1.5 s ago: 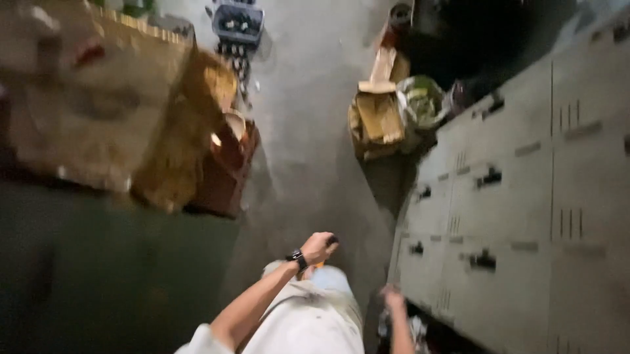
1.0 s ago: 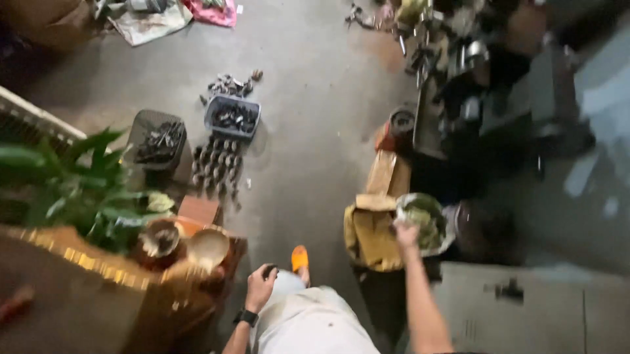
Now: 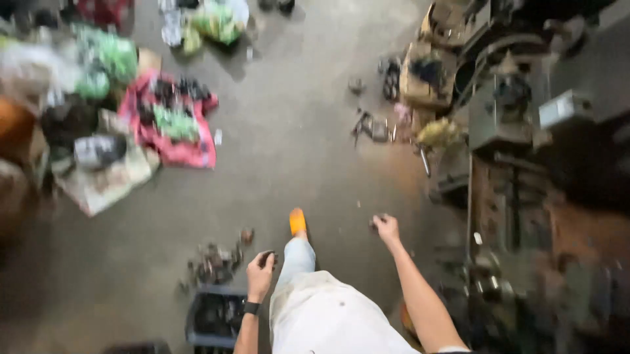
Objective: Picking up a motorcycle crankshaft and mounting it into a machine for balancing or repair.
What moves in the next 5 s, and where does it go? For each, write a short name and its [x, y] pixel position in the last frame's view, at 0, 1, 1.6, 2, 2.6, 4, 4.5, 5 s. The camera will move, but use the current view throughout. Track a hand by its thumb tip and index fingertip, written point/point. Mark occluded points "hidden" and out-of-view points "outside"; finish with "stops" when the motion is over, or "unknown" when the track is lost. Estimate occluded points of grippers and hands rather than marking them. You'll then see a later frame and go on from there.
small dark metal part: [267, 259] hidden outside outside outside outside hidden hidden
left hand: [272, 256]/[273, 254] [270, 8]/[268, 20] outside outside outside outside outside outside
right hand: [375, 221]/[372, 223] outside outside outside outside outside outside outside

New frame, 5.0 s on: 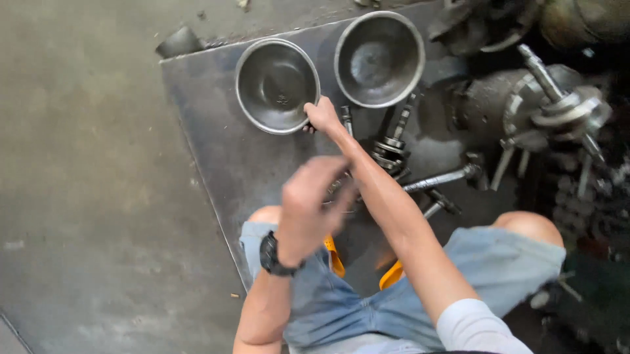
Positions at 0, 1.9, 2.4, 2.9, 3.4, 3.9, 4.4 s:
shallow steel bowl: [278, 86] hidden hidden hidden [276, 51] [266, 53] [266, 53]
small dark metal part: hidden hidden hidden [341, 122] [262, 178] [333, 171] [368, 166]

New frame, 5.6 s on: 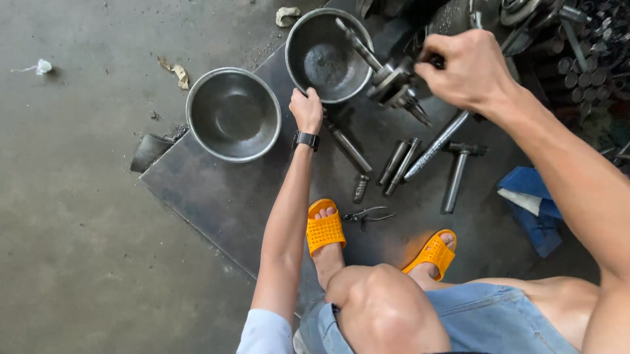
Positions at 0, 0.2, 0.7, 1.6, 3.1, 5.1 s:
deep steel bowl: [329, 55] [320, 43] [314, 33] stops
crankshaft with connecting rod: [392, 82] [354, 47] [322, 32] [317, 23] stops
large steel hammer: [441, 140] [441, 140] [441, 140] [441, 140] [398, 141] [398, 123]
small steel hammer: [457, 175] [457, 175] [457, 175] [467, 164] [437, 126] [437, 126]
steel socket tube: [349, 148] [349, 148] [349, 148] [353, 140] [363, 104] [363, 104]
small dark metal part: [301, 92] [303, 121] [309, 202] hidden hidden hidden
left hand: [309, 89]/[309, 96] [301, 79]/[300, 85] [318, 198]/[323, 195] [355, 147]/[362, 141] [370, 217]/[374, 201] unknown
right hand: [420, 64]/[422, 63] [374, 29]/[379, 30] [331, 15]/[335, 14] [469, 148]/[474, 144] [416, 95]/[423, 84] [526, 198]/[528, 207]

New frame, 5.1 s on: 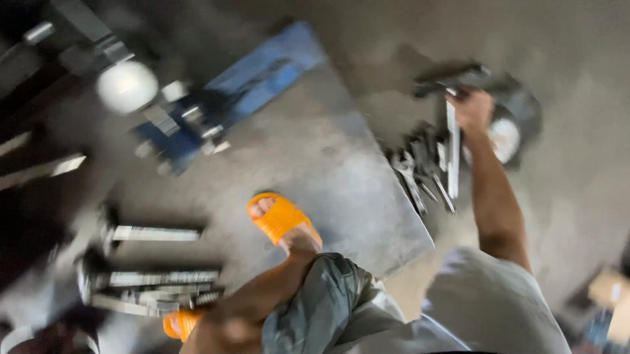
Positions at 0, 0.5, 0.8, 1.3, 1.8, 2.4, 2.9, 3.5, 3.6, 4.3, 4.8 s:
shiny crankshaft with long shaft: hidden [38, 64] [95, 41] [94, 31] [39, 34] [102, 36] [103, 39] [103, 48] stops
steel puller tool with side handle: [453, 90] [619, 237] [521, 168] outside outside [195, 5] [183, 6] [181, 15] [179, 11] [171, 16] [174, 15]
right hand: [451, 101]/[464, 106] [596, 240]/[618, 261] unknown

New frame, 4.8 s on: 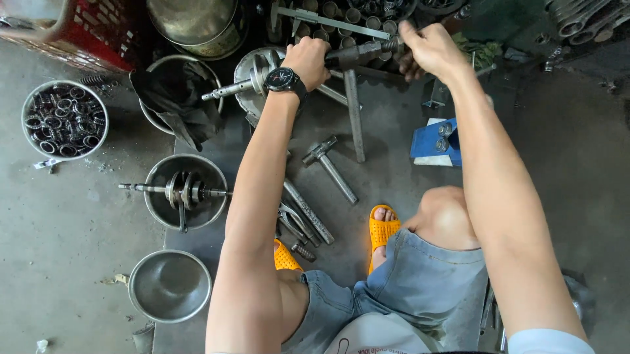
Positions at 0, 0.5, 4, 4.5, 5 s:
shiny crankshaft with long shaft: [262, 77] [261, 77] hidden [267, 76] [274, 81]
steel puller tool with side handle: [350, 54] [351, 54] [329, 109] [347, 67] [354, 65]
adjustable wrench: hidden hidden hidden [441, 274] [412, 148]
left hand: [321, 68]/[323, 61] [321, 67]/[325, 57] [338, 69]/[337, 45] [355, 59]/[356, 47] [359, 65]/[363, 67]
right hand: [397, 34]/[395, 49] [401, 39]/[398, 46] [483, 289]/[493, 298] [437, 283]/[439, 298] [393, 172]/[401, 189]

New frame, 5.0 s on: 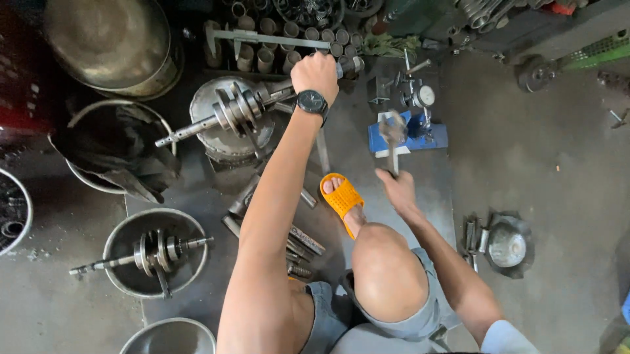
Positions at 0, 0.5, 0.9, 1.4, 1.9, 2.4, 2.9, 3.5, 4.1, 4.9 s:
adjustable wrench: [393, 148] [363, 106] [367, 93] [376, 111] [390, 105] [364, 86] [399, 93] [362, 86] [387, 94] [356, 86]
left hand: [322, 78]/[327, 80] [326, 85]/[328, 80] [326, 82]/[330, 82] [323, 77]/[330, 79] [313, 87]/[329, 82] [319, 82]/[331, 82] [324, 72]/[331, 77] [323, 72]/[328, 78] [311, 81]/[329, 78] [313, 82]/[325, 82]
right hand: [380, 173]/[392, 188] [356, 137]/[360, 153] [359, 98]/[364, 108] [355, 80]/[373, 75] [373, 98]/[379, 94] [357, 88]/[361, 84] [366, 80]/[375, 83] [357, 90]/[362, 89] [359, 74]/[371, 57] [347, 87]/[356, 88]

